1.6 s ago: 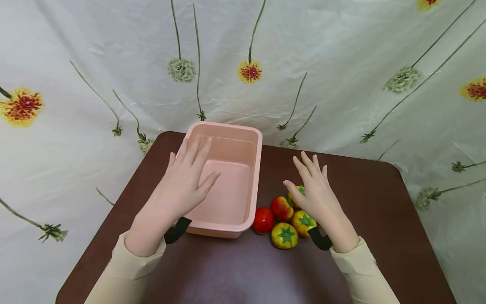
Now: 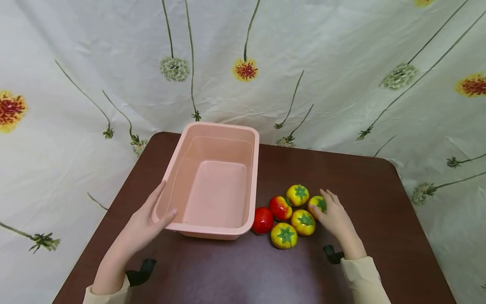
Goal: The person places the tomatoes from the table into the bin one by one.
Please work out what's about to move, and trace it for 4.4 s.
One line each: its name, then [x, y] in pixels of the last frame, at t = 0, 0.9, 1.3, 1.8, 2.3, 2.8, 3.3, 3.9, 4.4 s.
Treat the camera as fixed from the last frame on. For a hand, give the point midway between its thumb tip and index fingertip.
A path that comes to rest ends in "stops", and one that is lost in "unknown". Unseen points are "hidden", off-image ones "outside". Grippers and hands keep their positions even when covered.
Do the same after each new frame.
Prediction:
pink plastic bin: [212, 180] [214, 180] [217, 179] [219, 179] [220, 180] [221, 180] [221, 179] stops
red and yellow tomato: [317, 206] [317, 206] [317, 206] [319, 204] [319, 205] [317, 188] [299, 170] [264, 171] [244, 188]
left hand: [161, 194] [165, 196] [169, 196] [171, 196] [173, 197] unknown
right hand: [306, 197] [307, 202] [306, 202] [307, 200] [308, 199] [309, 181] [292, 165] [254, 166] [230, 187]

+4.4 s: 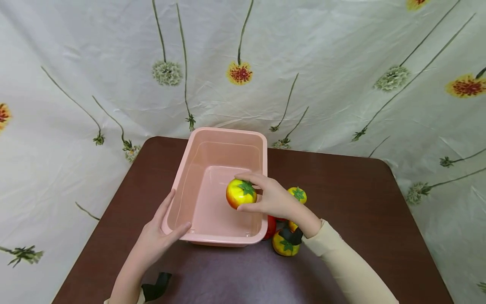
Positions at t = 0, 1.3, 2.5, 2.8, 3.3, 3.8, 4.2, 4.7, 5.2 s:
red and yellow tomato: [241, 194] [204, 224] stops
red and yellow tomato: [294, 226] [294, 226] [294, 226] [294, 226] [303, 224] [303, 224] [306, 222] [308, 200] [291, 180]
right hand: [226, 193] [244, 190] [298, 211] [296, 215] [293, 218] [291, 219] [295, 216] [296, 196] [277, 177]

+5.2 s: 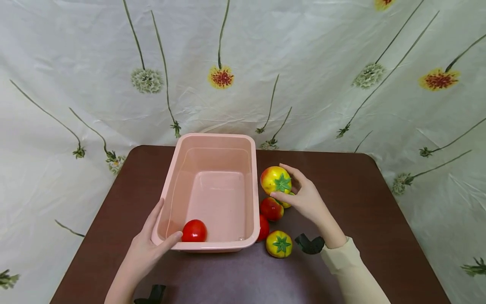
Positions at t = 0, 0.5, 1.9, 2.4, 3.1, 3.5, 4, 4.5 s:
red and yellow tomato: [276, 182] [247, 185] [219, 192] stops
right hand: [265, 178] [235, 184] [228, 195] [259, 176] [285, 182] [286, 187] [280, 191] [276, 191]

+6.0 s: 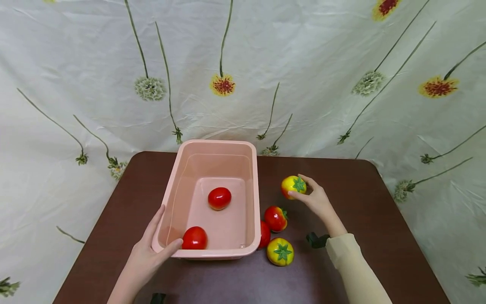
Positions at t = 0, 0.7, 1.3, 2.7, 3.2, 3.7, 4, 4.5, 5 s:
red and yellow tomato: [294, 187] [273, 174] [250, 180] [234, 240] stops
right hand: [284, 182] [263, 170] [238, 177] [218, 212] [242, 185] [268, 189] [277, 197] [275, 207] [272, 208]

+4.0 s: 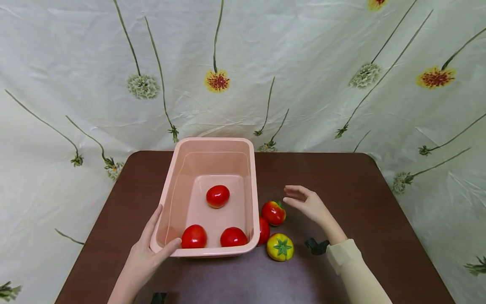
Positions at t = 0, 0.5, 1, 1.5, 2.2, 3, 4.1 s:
red and yellow tomato: [273, 213] [273, 213] [273, 213] [273, 213] [274, 212] [283, 191] [252, 180]
right hand: [275, 193] [274, 203] [271, 204] [266, 206] [262, 212] [271, 191] [240, 181]

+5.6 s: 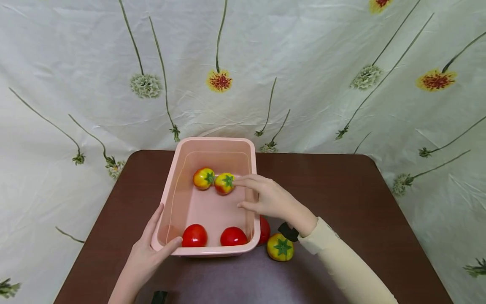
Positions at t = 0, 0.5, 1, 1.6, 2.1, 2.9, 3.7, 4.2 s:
right hand: [226, 195] [252, 188] [265, 198] [275, 216] [273, 233] [269, 242] [268, 244] [271, 238]

